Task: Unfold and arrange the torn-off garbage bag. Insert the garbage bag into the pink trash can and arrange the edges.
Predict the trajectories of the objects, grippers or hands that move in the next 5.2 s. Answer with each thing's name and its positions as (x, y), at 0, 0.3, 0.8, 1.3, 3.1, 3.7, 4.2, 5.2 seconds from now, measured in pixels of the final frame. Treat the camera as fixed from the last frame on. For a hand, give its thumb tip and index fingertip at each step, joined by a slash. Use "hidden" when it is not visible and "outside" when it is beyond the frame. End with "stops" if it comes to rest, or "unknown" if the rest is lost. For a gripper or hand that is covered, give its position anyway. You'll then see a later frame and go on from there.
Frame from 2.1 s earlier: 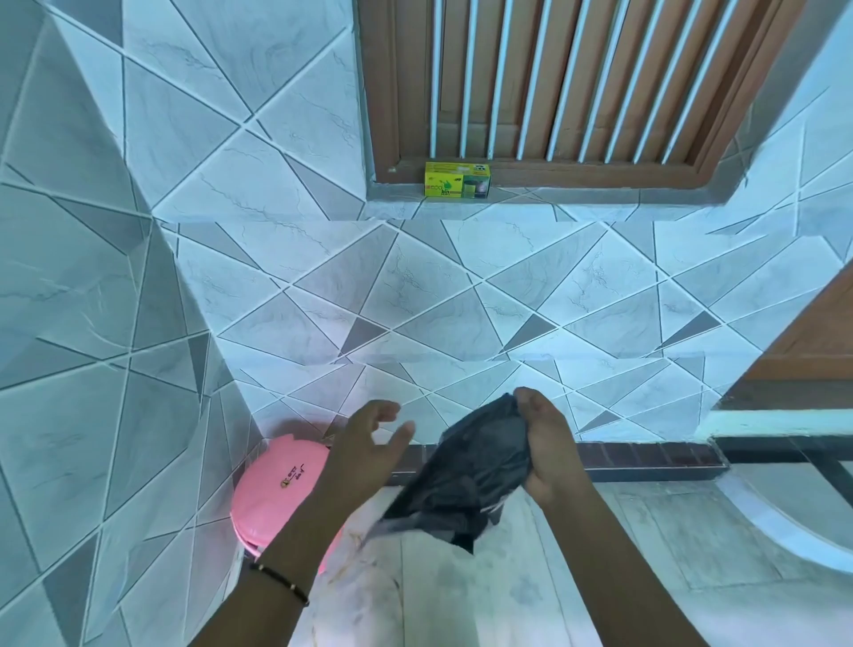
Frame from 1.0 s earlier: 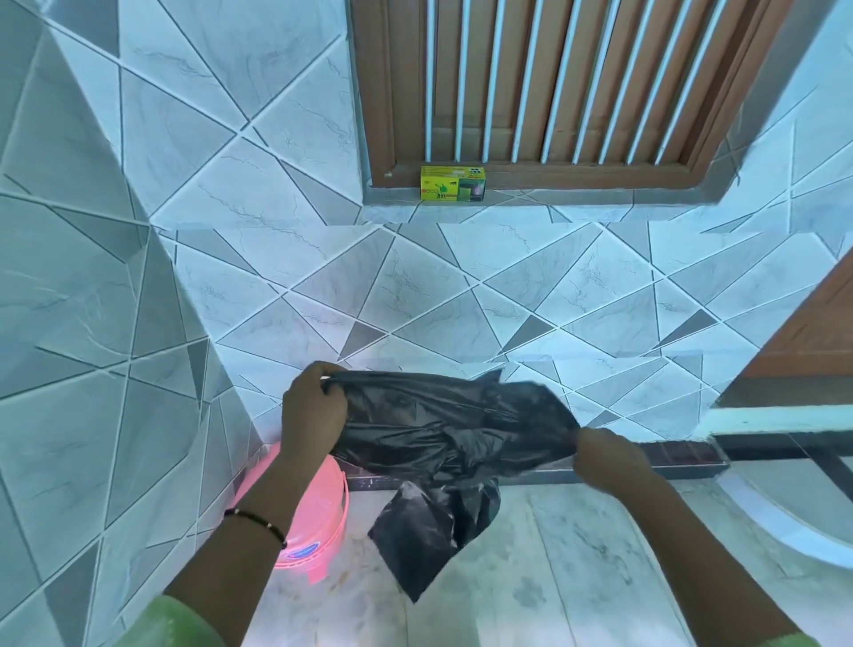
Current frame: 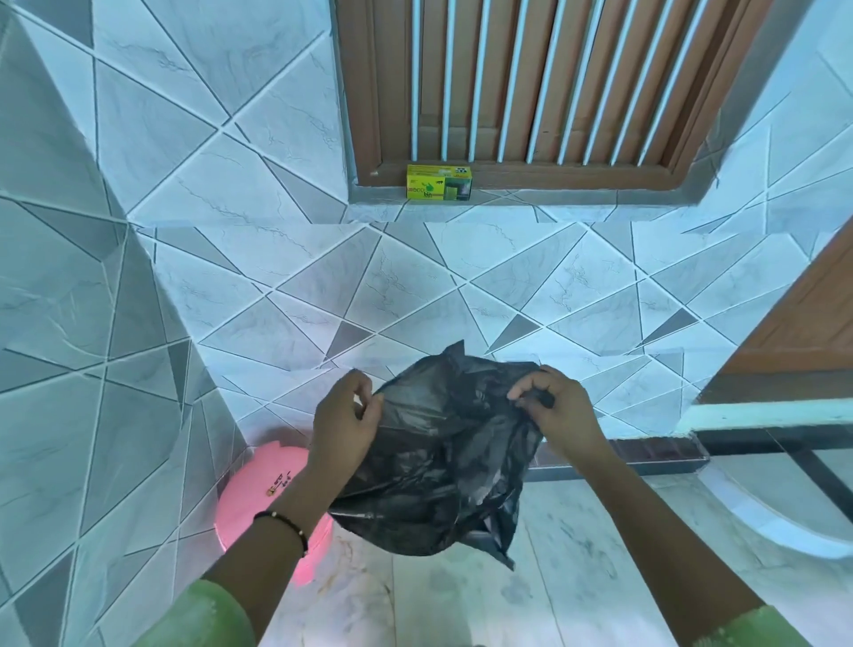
black garbage bag: (437, 456) (453, 438) (451, 432) (433, 422) (438, 449) (486, 485) (461, 465) (303, 394)
left hand: (372, 399)/(370, 402) (329, 429)/(341, 416) (338, 428)/(328, 403) (279, 430)/(294, 414) (315, 443)/(309, 429) (445, 441)/(452, 403) (388, 397)/(378, 366) (213, 397)/(191, 401)
right hand: (526, 403)/(511, 403) (574, 429)/(555, 409) (594, 425)/(569, 402) (582, 430)/(565, 415) (565, 417)/(561, 415) (500, 396)/(499, 410) (558, 431)/(529, 429) (405, 367)/(412, 358)

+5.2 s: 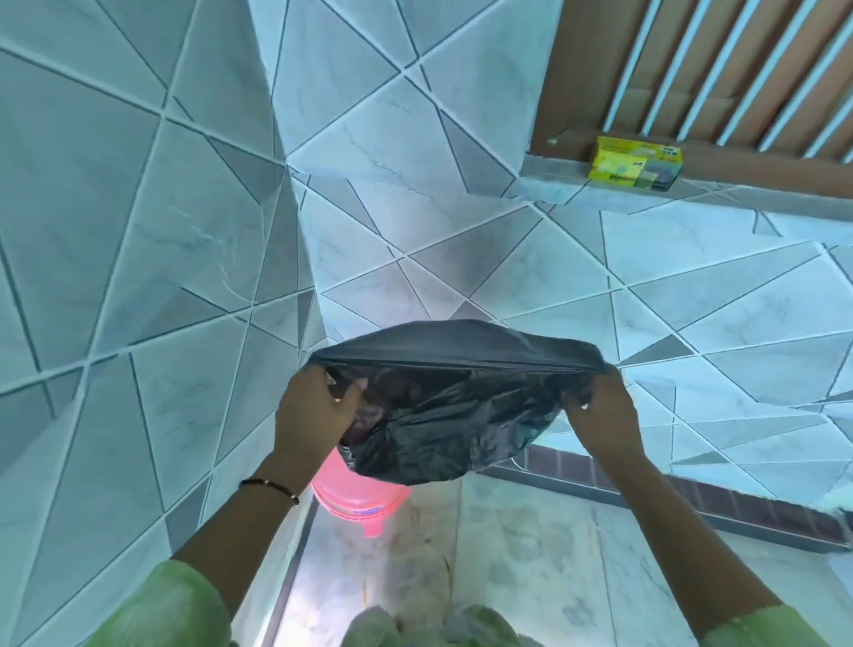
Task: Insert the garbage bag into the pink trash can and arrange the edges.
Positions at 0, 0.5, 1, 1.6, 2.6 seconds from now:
black garbage bag: (450, 398) (417, 403) (407, 397) (383, 409) (369, 434)
left hand: (362, 381)/(338, 378) (317, 397)/(305, 379) (304, 400)/(293, 377) (283, 407)/(272, 379) (314, 453)/(297, 413)
right hand: (567, 391)/(575, 382) (527, 368)/(525, 335) (503, 330)/(513, 314) (496, 375)/(487, 361) (437, 417)/(416, 387)

